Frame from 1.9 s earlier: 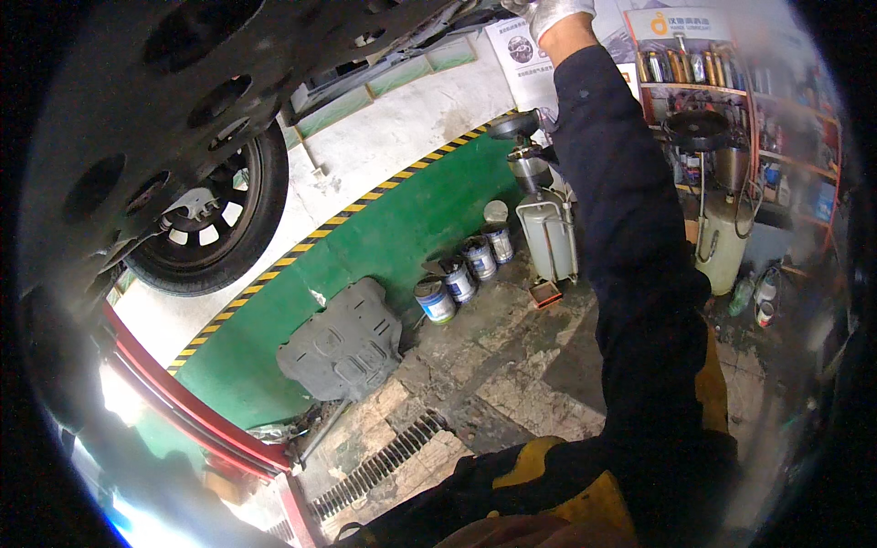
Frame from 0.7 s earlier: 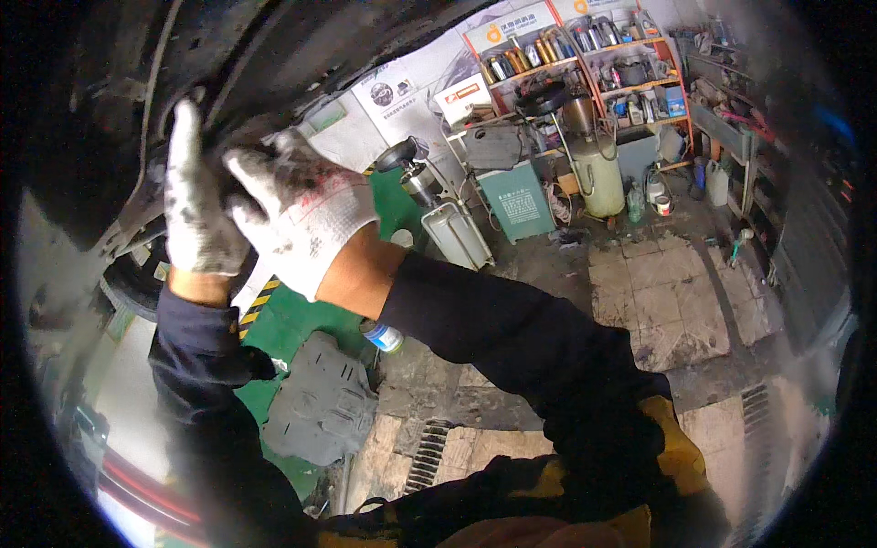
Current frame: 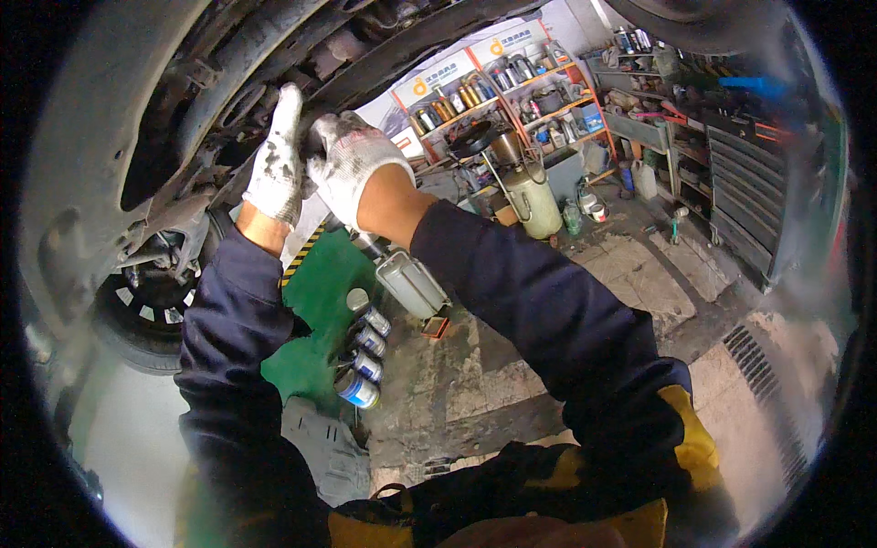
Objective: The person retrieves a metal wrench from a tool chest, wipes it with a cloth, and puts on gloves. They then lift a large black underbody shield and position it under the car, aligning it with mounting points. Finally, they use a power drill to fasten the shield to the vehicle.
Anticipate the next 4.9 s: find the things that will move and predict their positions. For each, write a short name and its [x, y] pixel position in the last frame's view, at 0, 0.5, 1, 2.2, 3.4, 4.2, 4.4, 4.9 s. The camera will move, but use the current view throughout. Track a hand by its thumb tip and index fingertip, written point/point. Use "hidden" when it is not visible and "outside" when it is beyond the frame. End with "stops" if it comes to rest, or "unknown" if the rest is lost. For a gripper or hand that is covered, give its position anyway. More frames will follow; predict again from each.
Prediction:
black underbody shield: [391, 66] [392, 50] [382, 46] [370, 42] [369, 51] stops
left hand: [289, 89]/[333, 117] [275, 71]/[326, 100] [264, 68]/[309, 91] [266, 68]/[311, 88] [272, 65]/[303, 84] [269, 69]/[303, 89] stops
right hand: [315, 164]/[316, 145] [315, 145]/[328, 119] outside outside outside outside outside outside

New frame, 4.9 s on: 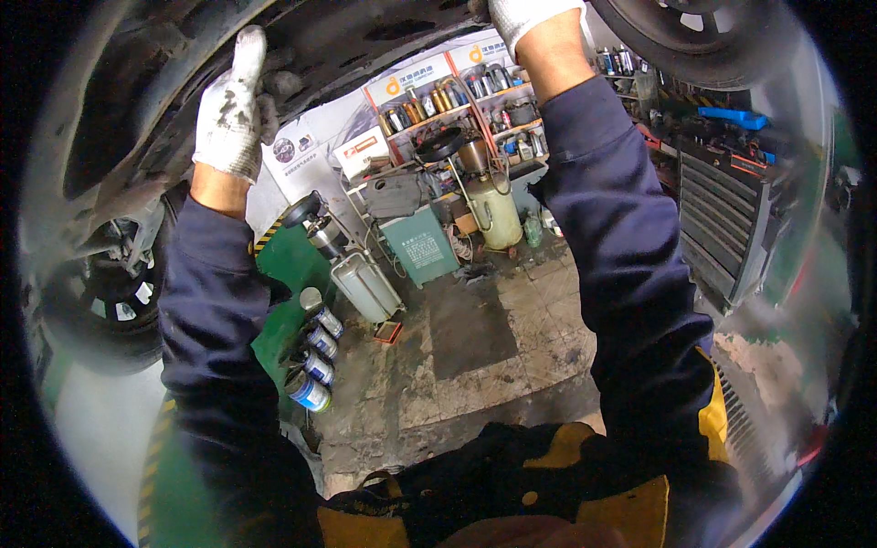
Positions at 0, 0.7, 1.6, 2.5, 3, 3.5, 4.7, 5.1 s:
black underbody shield: [367, 37] [365, 43] [300, 77] [243, 105] [236, 118] [243, 98] [246, 105] [253, 120]
left hand: [251, 34]/[285, 65] [255, 36]/[291, 63] [286, 142]/[299, 109] [153, 164]/[180, 171] [163, 153]/[188, 157] [170, 146]/[196, 136] [173, 131]/[198, 148] [169, 142]/[194, 144]
right hand: outside outside [305, 202]/[296, 191] [189, 150]/[195, 139] [177, 149]/[182, 140] [183, 139]/[198, 122] [201, 128]/[218, 119] [178, 125]/[176, 134]

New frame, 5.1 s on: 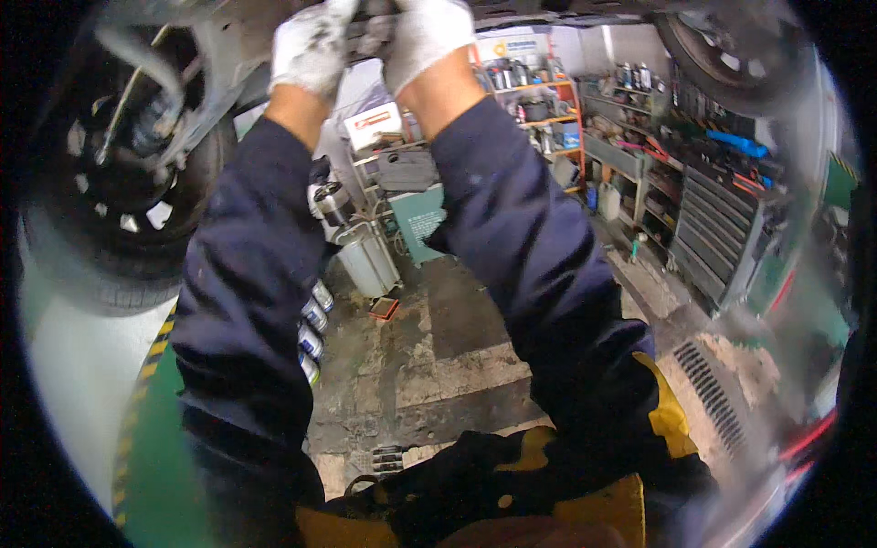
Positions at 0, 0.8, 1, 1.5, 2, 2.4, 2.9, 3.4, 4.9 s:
black underbody shield: [500, 10] [371, 13] [406, 13] hidden hidden hidden hidden hidden hidden
cordless impact wrench: [636, 249] [636, 249] [636, 249] [636, 249] [636, 249] [636, 249] [636, 249] [636, 249] [635, 190]
left hand: outside/[361, 12] outside [324, 24]/[338, 20] [424, 338]/[440, 345] [524, 299]/[526, 303] [572, 237]/[577, 241] [604, 212]/[607, 215] [648, 172]/[653, 178] [650, 157]/[652, 161]
right hand: outside outside/[357, 4] [384, 63]/[382, 60] [653, 290]/[646, 296] [646, 238]/[642, 245] [682, 201]/[680, 206] [710, 172]/[718, 167] [661, 180]/[667, 185] [632, 159]/[642, 163]

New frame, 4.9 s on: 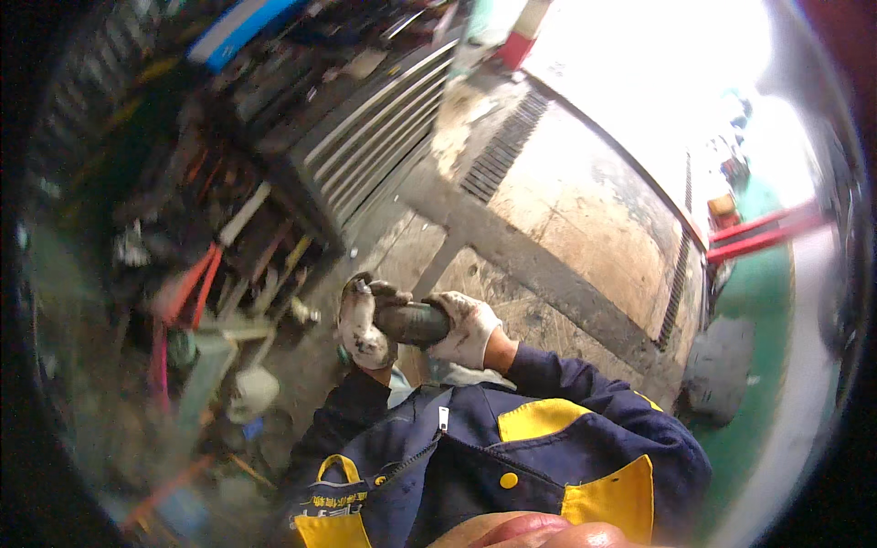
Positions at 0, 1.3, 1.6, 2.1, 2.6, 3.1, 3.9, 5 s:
cordless impact wrench: [410, 323] [630, 336] [633, 327] [644, 298] [666, 259] [702, 239] [747, 222] [809, 181]
small metal socket: hidden [645, 248] [679, 242] [709, 249] [720, 211] [747, 198] [775, 180] [822, 160]
left hand: [360, 289]/[371, 278] [644, 242]/[650, 232] [680, 239]/[682, 231] [706, 254]/[706, 243] [724, 210]/[718, 210] [747, 199]/[748, 202] [778, 179]/[772, 181] [818, 160]/[821, 169]
right hand: [427, 349]/[426, 307] [653, 352]/[661, 330] [664, 334]/[667, 316] [679, 308]/[698, 288] [707, 248]/[724, 237] [729, 217]/[743, 213] [760, 191]/[770, 191] [806, 170]/[815, 167]

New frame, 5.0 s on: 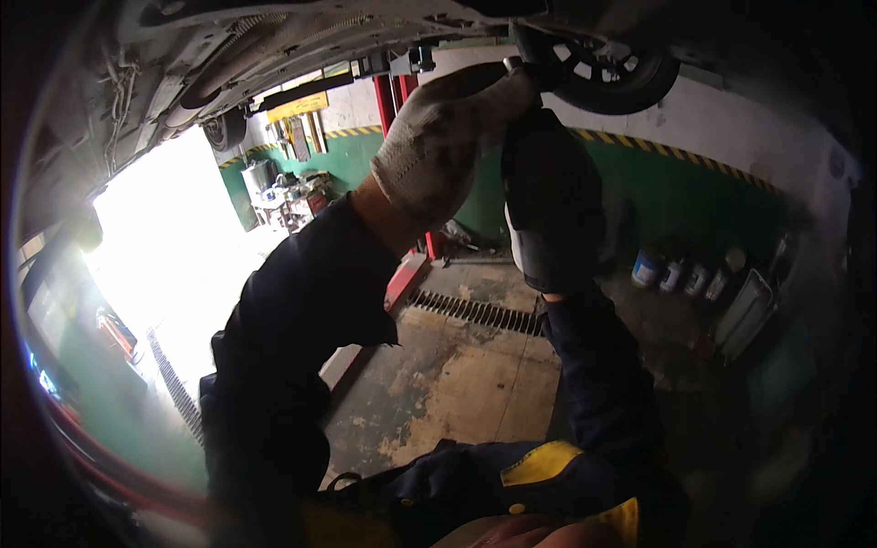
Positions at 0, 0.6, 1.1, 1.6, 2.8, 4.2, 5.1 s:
cordless impact wrench: [551, 185] [590, 79] [580, 74] [573, 71] [587, 95] [593, 76] [583, 179]
small metal socket: [514, 66] hidden hidden hidden [579, 36] hidden hidden
left hand: [527, 100]/[542, 94] [533, 2]/outside [517, 1]/outside outside [577, 59]/[586, 51] [581, 39]/[588, 36] [582, 128]/[603, 142]
right hand: [509, 186]/[525, 133] [537, 49]/[555, 4] [501, 55]/[524, 19] [505, 54]/[516, 19] [550, 85]/[566, 60] [553, 58]/[574, 38] [577, 170]/[587, 152]

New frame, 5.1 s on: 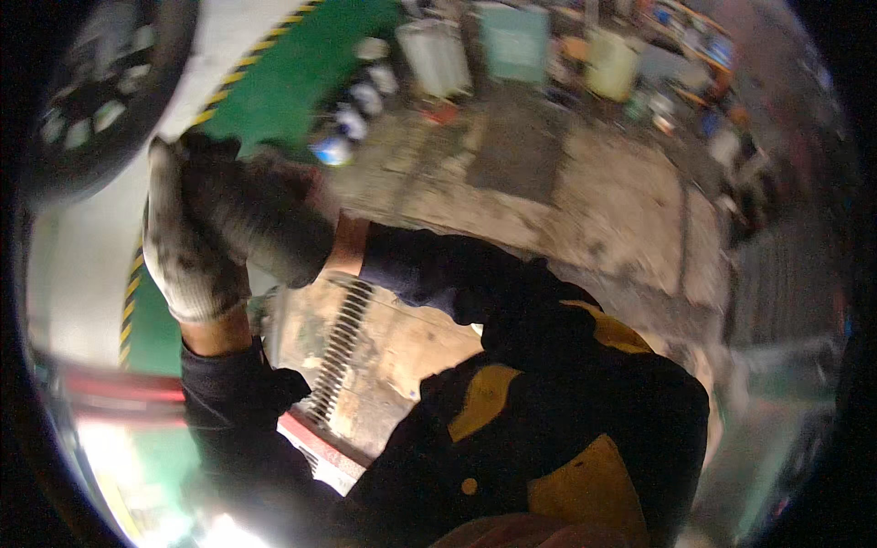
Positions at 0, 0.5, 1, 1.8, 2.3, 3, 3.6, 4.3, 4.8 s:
cordless impact wrench: [254, 212] [564, 292] [688, 222] [760, 184] [785, 192] [801, 184] [795, 186] [796, 182] [784, 188]
small metal socket: hidden [537, 250] [678, 177] [766, 185] [832, 242] stops
left hand: [157, 168]/[201, 134] [557, 251]/[568, 259] [694, 199]/[695, 200] [759, 187]/[760, 186] [783, 189]/[784, 189] [799, 179]/[804, 189] [793, 178]/[797, 192] [794, 178]/[799, 186] [782, 179]/[791, 193]
right hand: [233, 220]/[206, 181] [560, 293]/[556, 279] [685, 225]/[683, 213] [762, 186]/[762, 189] [829, 236]/[833, 249] [825, 221]/[828, 229] [808, 187]/[806, 193] [819, 217]/[817, 221] [823, 209]/[822, 217]

